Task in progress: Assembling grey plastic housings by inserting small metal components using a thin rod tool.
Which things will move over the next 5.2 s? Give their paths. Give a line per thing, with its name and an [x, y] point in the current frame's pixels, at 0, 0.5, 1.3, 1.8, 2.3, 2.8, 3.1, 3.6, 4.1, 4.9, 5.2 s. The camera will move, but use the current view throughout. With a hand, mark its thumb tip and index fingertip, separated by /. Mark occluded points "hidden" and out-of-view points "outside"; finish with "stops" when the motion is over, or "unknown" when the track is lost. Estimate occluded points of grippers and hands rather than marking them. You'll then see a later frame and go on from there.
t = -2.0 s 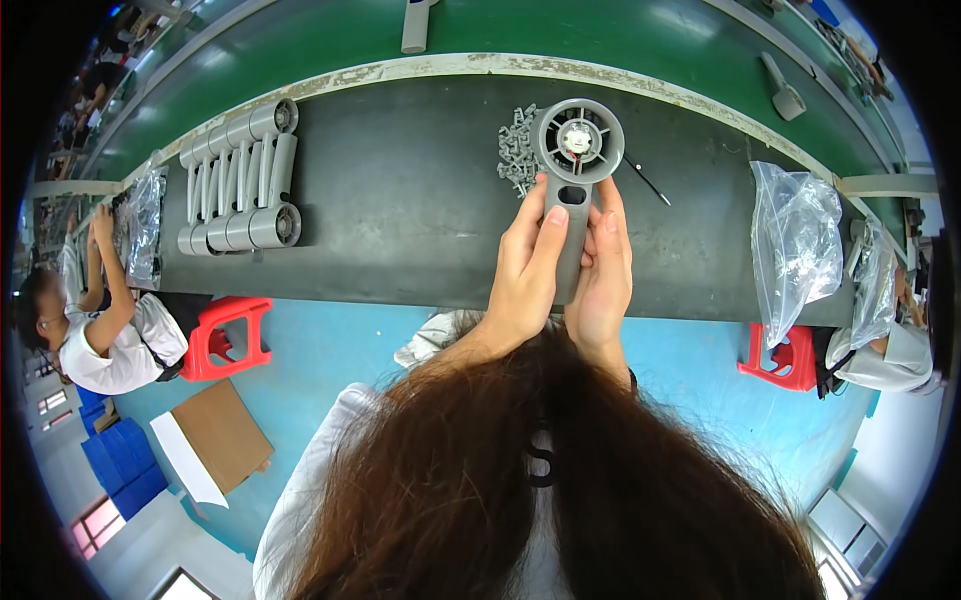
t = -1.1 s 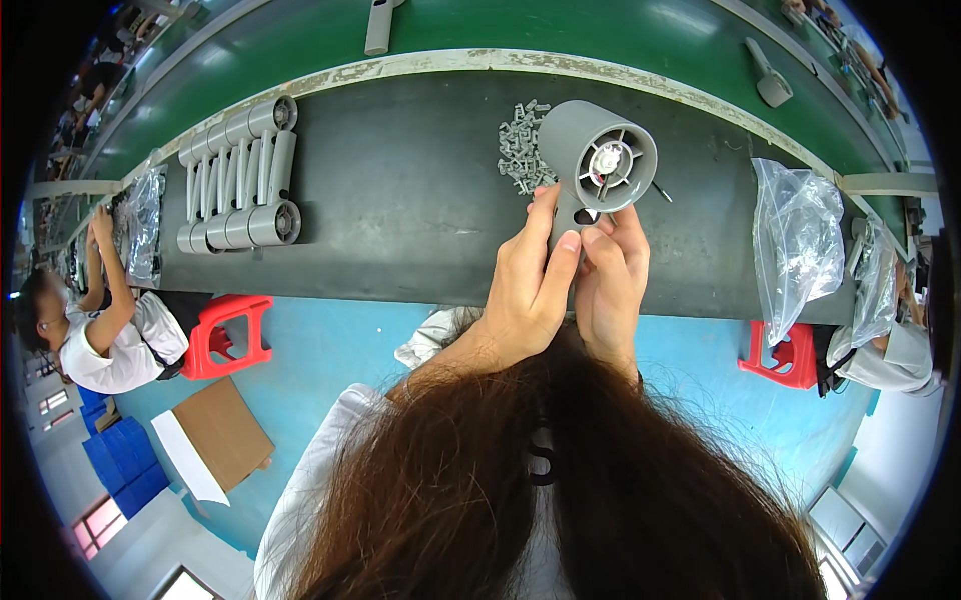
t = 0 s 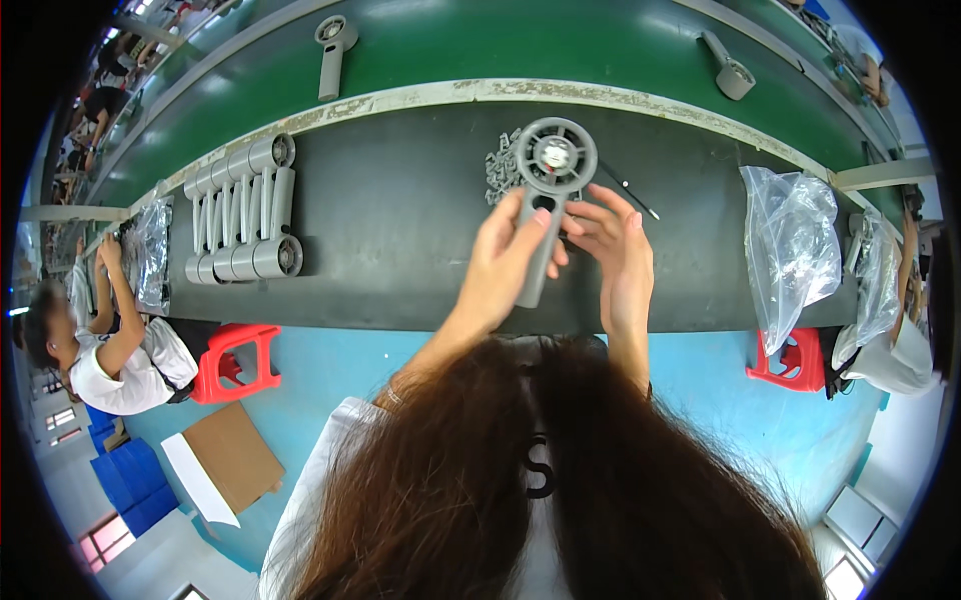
grey plastic fan housing: [547, 192] [472, 22] [332, 24] stops
grey plastic fan housing: [728, 69] [728, 69] [728, 69] [728, 69] [728, 69] [728, 69] [594, 20] [516, 107] [496, 96] [477, 102] [480, 110]
small grey clip: hidden hidden hidden hidden hidden hidden hidden hidden hidden [536, 165] [542, 145]
left hand: [537, 204]/[556, 195] [466, 20]/[478, 40] outside [309, 158]/[290, 45] [295, 149]/[253, 40] [230, 200]/[153, 74] unknown
right hand: [641, 210]/[594, 192] [704, 233]/[659, 214] unknown

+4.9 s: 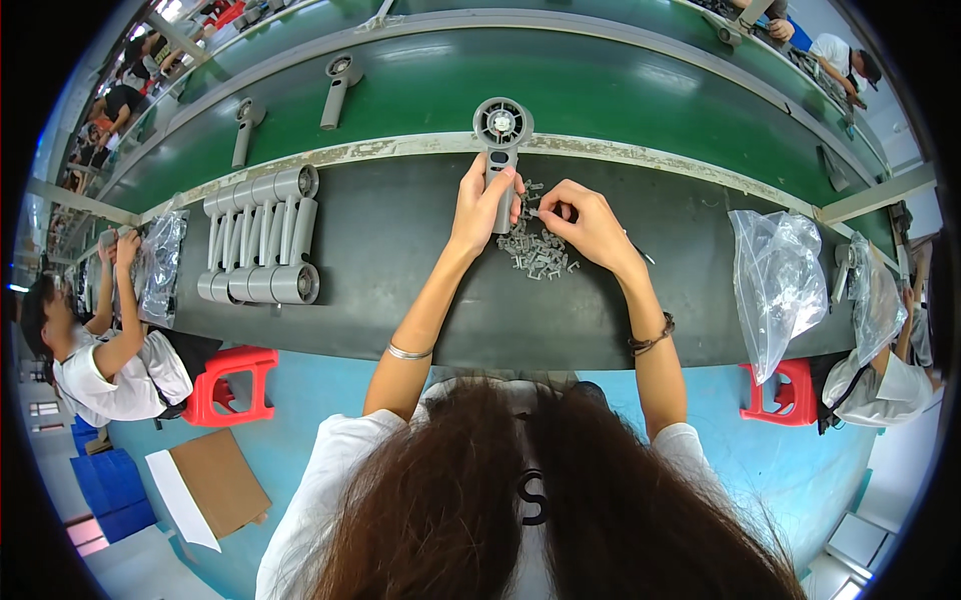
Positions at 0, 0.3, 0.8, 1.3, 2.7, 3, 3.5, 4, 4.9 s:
grey plastic fan housing: [502, 153] [503, 157] [510, 161] [531, 172] [589, 234] [581, 235] [571, 223] [570, 200] [526, 65]
small grey clip: [544, 213] [550, 195] [557, 191] [565, 190] hidden hidden hidden hidden hidden
left hand: [508, 166]/[516, 160] [489, 160]/[515, 160] [487, 165]/[517, 170] [510, 181]/[538, 177] [573, 273]/[578, 247] [566, 273]/[563, 238] [553, 249]/[564, 223] [572, 226]/[570, 217] [539, 84]/[509, 68]
right hand: [547, 215]/[549, 212] [558, 204]/[552, 198] [562, 192]/[564, 183] [575, 192]/[573, 179] [585, 279]/[603, 226] [581, 276]/[583, 229] [597, 253]/[592, 213] [607, 230]/[601, 194] [755, 468]/[819, 471]

